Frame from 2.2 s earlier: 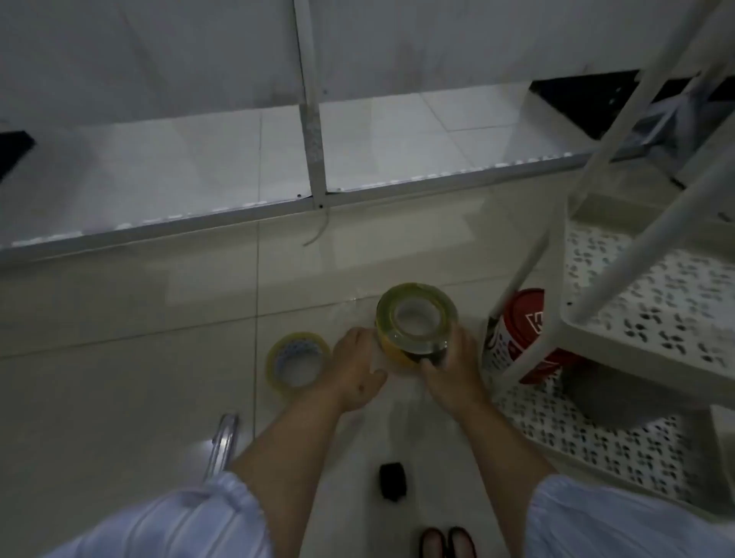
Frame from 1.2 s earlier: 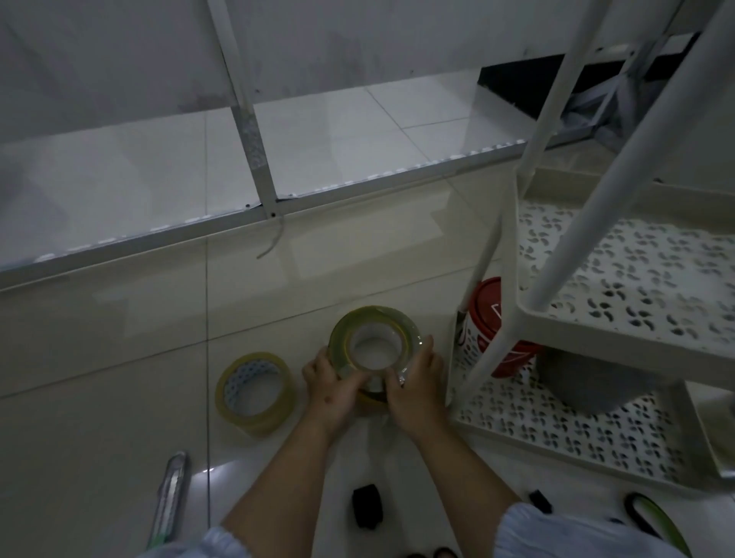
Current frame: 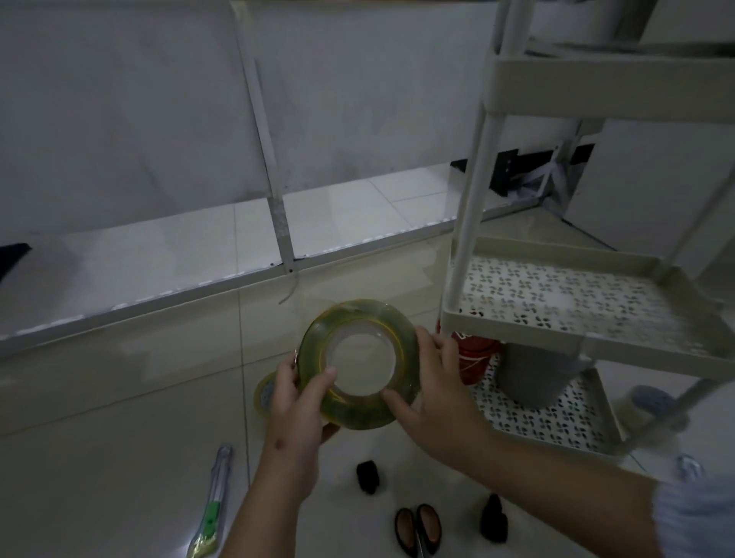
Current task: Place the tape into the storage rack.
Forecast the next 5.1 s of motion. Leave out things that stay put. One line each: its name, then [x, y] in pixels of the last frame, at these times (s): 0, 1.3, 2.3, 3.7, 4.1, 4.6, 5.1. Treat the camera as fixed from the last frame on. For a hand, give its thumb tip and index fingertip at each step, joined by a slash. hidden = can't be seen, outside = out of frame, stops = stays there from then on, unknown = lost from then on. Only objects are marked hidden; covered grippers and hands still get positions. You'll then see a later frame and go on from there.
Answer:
yellow and black striped tape roll: [358, 364] [612, 294] [633, 289] stops
thin clear tape roll: hidden hidden outside outside outside [574, 310] [526, 292]
left hand: [331, 365]/[325, 344] [639, 274]/[600, 265] [699, 455]/[674, 379] outside outside/[596, 490] [571, 348]/[538, 257] [561, 311]/[501, 254]
right hand: [376, 386]/[405, 316] [621, 312]/[635, 285] outside outside [626, 528]/[612, 511] [570, 318]/[576, 262] [538, 262]/[531, 246]

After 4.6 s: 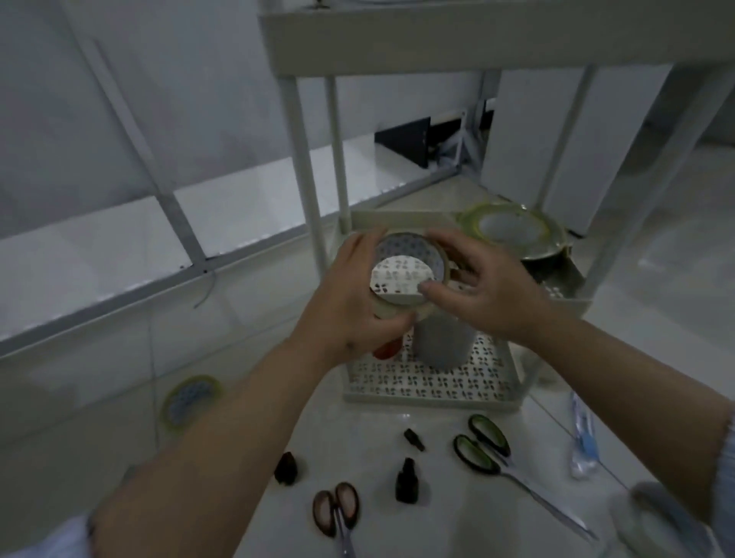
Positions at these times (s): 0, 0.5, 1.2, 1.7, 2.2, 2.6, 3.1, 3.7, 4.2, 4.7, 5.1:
thin clear tape roll: [404, 274] [390, 262] [398, 270] stops
thick yellowish tape roll: [191, 403] [191, 403] [191, 403] [191, 403] [202, 406] [214, 411] [263, 368] [406, 266] [438, 203] [440, 210] [440, 213]
left hand: [418, 311]/[386, 226] [419, 275]/[375, 227] [318, 379]/[304, 334] [203, 422]/[191, 393] [195, 420]/[164, 402] [210, 423]/[194, 420] [260, 395]/[235, 385] [401, 304]/[398, 272] [440, 212]/[432, 174] [435, 227]/[437, 188] [434, 234]/[430, 179]
right hand: [413, 282]/[422, 225] [398, 230]/[399, 215] [309, 353]/[310, 345] [224, 400]/[237, 370] [203, 430]/[205, 404] [217, 427]/[218, 396] [251, 403]/[256, 341] [399, 337]/[404, 207] [422, 242]/[448, 161] [435, 239]/[445, 182] [440, 240]/[458, 176]

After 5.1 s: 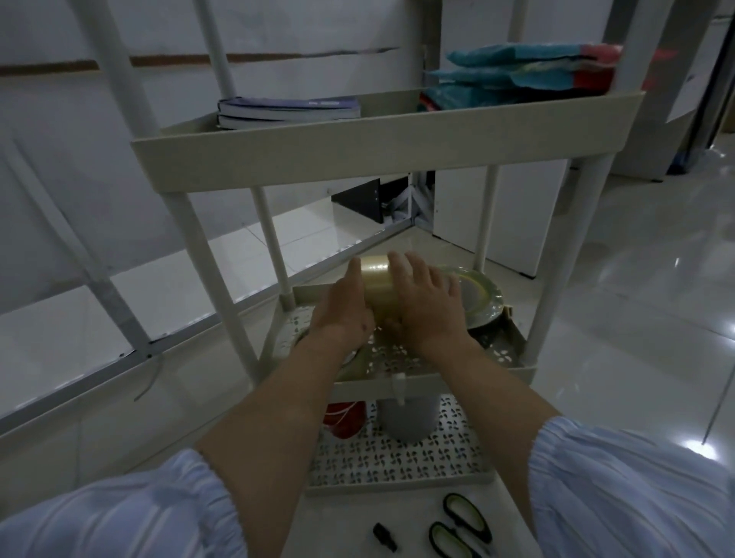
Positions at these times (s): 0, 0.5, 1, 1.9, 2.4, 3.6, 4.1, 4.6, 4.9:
thin clear whitish tape roll: hidden outside outside [579, 550] [397, 442] [347, 287] stops
left hand: [373, 308]/[363, 252] [432, 365]/[414, 309] [564, 498]/[544, 439] outside/[568, 523] [451, 490]/[377, 382] [337, 276]/[337, 270] [339, 279]/[329, 282] [319, 338]/[325, 300] outside/[207, 520]
right hand: [381, 312]/[390, 247] [448, 401]/[437, 355] [585, 478]/[579, 447] [588, 529]/[584, 520] [439, 461]/[428, 397] [376, 292]/[370, 257] [381, 306]/[367, 257] [338, 350]/[330, 305] outside/[236, 527]

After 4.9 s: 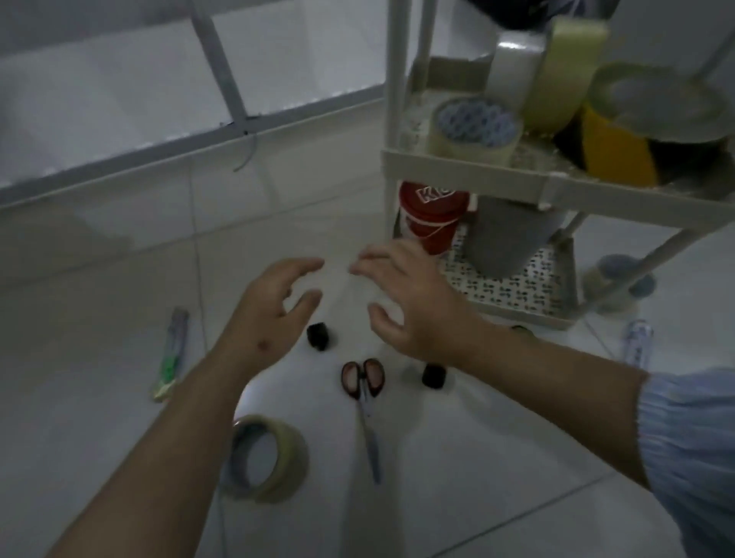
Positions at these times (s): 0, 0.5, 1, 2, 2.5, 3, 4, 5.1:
yellowish tape roll: [262, 458] [226, 456] [230, 440] outside outside [483, 26] [472, 55] [472, 55]
left hand: [320, 285]/[326, 259] [262, 478]/[229, 436] [278, 463]/[226, 404] [532, 29]/outside [564, 81]/outside [501, 57]/outside [539, 115]/[525, 46] [643, 330]/[619, 281]
right hand: [368, 305]/[354, 270] [293, 444]/[272, 388] [279, 446]/[264, 403] [484, 78]/outside [480, 55]/outside [479, 71]/outside [574, 80]/[588, 20] [647, 305]/[661, 275]

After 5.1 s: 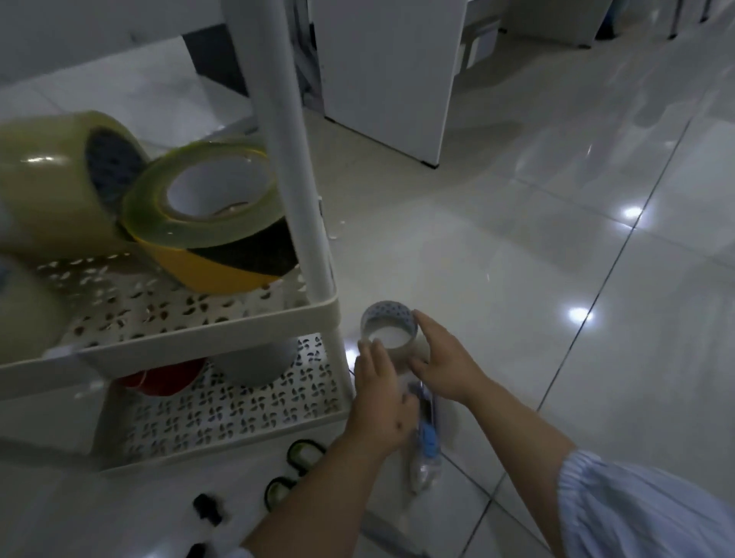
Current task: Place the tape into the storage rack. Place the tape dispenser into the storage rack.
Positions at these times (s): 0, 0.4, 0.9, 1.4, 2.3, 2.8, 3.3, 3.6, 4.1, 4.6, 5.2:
thin clear tape roll: [388, 330] [401, 340] [438, 394] [212, 491] [56, 277] [36, 282] [28, 291] stops
black plastic piece with narrow tip: [197, 551] [197, 551] [197, 551] [197, 551] [197, 551] [197, 551] [197, 551] [197, 551] [197, 551] [197, 551] [183, 549]
left hand: [411, 386]/[376, 337] [427, 380]/[406, 338] [453, 473]/[402, 393] outside/[120, 525] outside outside outside outside outside/[19, 493] outside outside/[144, 552]
right hand: [410, 351]/[414, 310] [420, 360]/[425, 317] [440, 441]/[461, 351] outside/[159, 495] outside/[58, 228] outside/[60, 234] outside/[84, 228] outside/[89, 244] outside/[139, 496] outside/[188, 542] outside/[155, 517]

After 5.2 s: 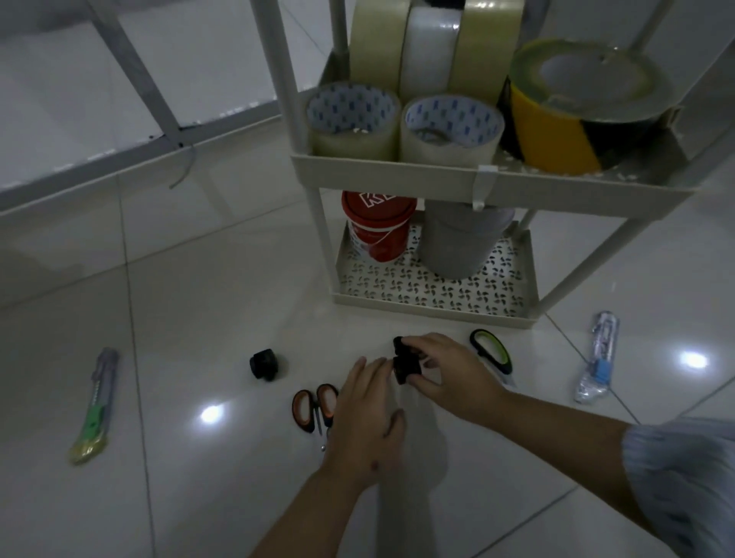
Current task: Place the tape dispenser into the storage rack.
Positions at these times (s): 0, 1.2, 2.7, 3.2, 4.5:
black plastic piece with narrow tip: [405, 362] [539, 157] hidden [552, 165] [552, 165]
short round black plastic piece: [264, 365] hidden [269, 354] [348, 305] [659, 167]
left hand: [403, 404]/[393, 350] [473, 237]/[472, 139] [252, 399]/[239, 342] [332, 362]/[319, 286] [521, 276]/[524, 206]
right hand: [403, 371]/[396, 333] [540, 170]/[525, 143] [276, 361]/[274, 346] [350, 320]/[344, 283] [539, 272]/[541, 234]

